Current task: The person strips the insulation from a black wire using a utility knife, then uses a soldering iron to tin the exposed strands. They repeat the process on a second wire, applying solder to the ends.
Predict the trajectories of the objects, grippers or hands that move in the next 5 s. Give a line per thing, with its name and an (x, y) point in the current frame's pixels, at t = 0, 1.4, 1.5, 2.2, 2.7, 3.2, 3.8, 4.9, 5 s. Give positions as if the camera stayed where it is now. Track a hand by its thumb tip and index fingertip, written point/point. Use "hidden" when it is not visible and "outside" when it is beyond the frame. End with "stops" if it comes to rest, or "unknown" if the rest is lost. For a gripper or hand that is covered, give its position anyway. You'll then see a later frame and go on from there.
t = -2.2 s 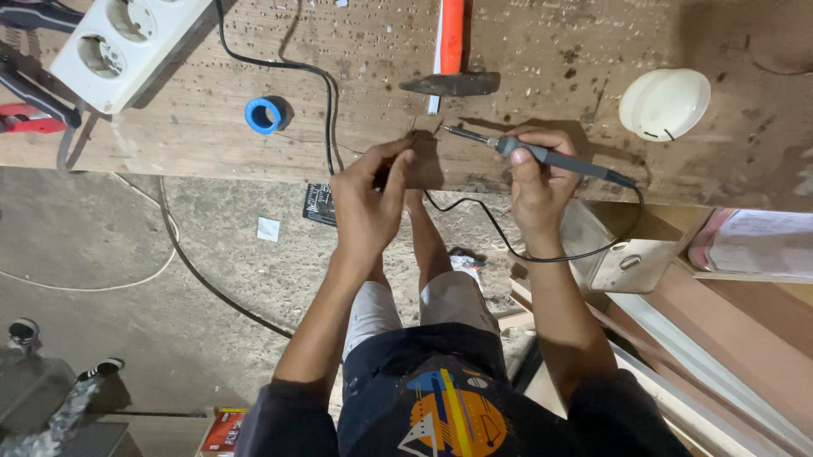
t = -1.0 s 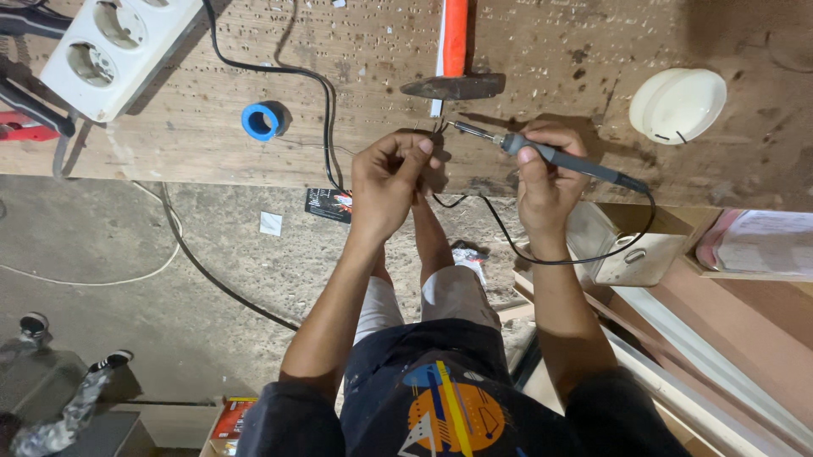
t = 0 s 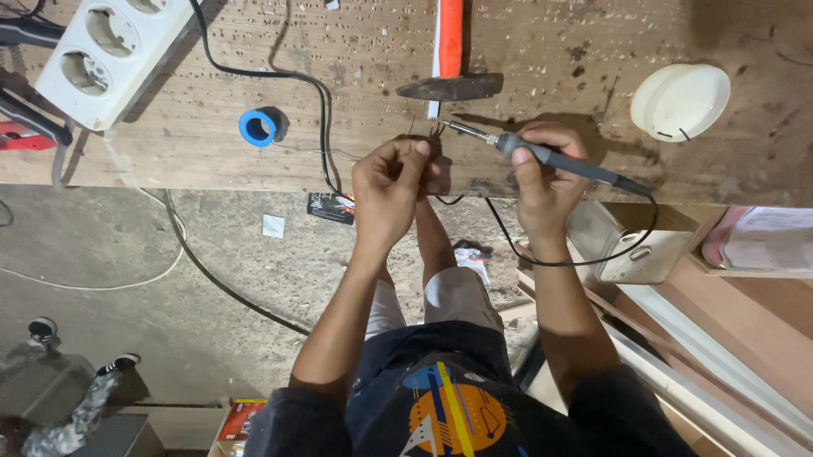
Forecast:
gray soldering iron: (546, 155) (534, 150) stops
right hand: (518, 149)/(530, 138) (504, 142)/(518, 136) (504, 142)/(518, 137) (503, 141)/(516, 136) (504, 140)/(515, 136) (503, 139)/(517, 136) (503, 141)/(515, 137) stops

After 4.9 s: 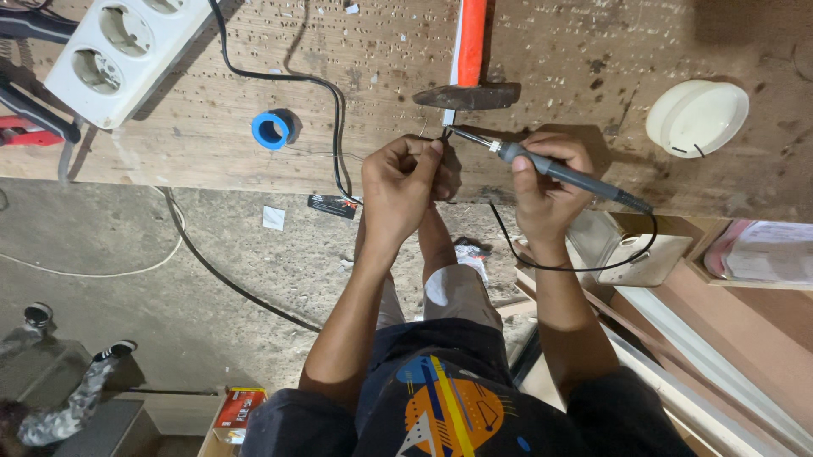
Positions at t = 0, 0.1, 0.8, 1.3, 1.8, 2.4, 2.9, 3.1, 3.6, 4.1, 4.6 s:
right hand: (518, 157)/(534, 152) (518, 158)/(532, 153) (516, 158)/(531, 153) (522, 158)/(535, 154) (515, 158)/(530, 155) (540, 162)/(552, 157) (541, 160)/(553, 157) (539, 160)/(553, 154) (541, 158)/(551, 152) (541, 158)/(550, 150) (526, 160)/(538, 153)

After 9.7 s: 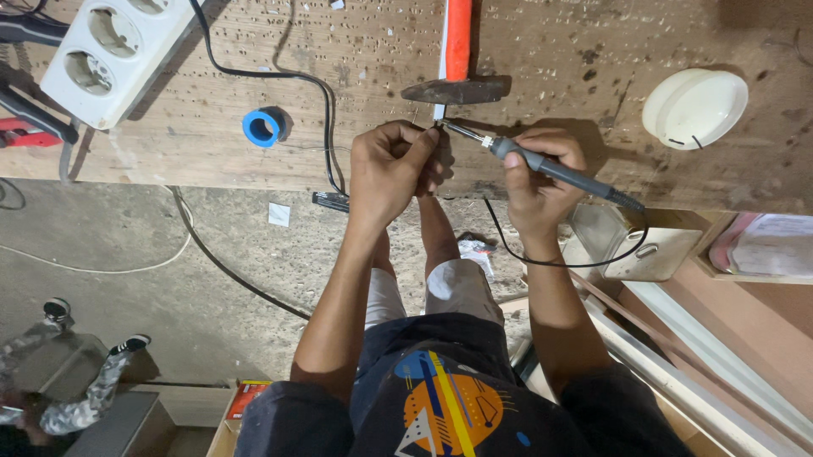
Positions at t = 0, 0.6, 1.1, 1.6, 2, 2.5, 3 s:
gray soldering iron: (539, 163) (532, 164) (532, 163) (542, 163) (562, 146) (556, 134) (545, 188)
thin black wire: (437, 126) (436, 126) (435, 125) (435, 128) (435, 128) (431, 103) (437, 91)
left hand: (435, 132)/(439, 147) (434, 131)/(440, 147) (434, 132)/(439, 148) (432, 137)/(437, 150) (417, 132)/(430, 146) (434, 113)/(429, 116) (441, 96)/(430, 99)
right hand: (511, 154)/(524, 148) (504, 155)/(519, 149) (504, 153)/(520, 148) (518, 156)/(532, 149) (528, 136)/(537, 131) (533, 122)/(532, 126) (539, 178)/(540, 177)

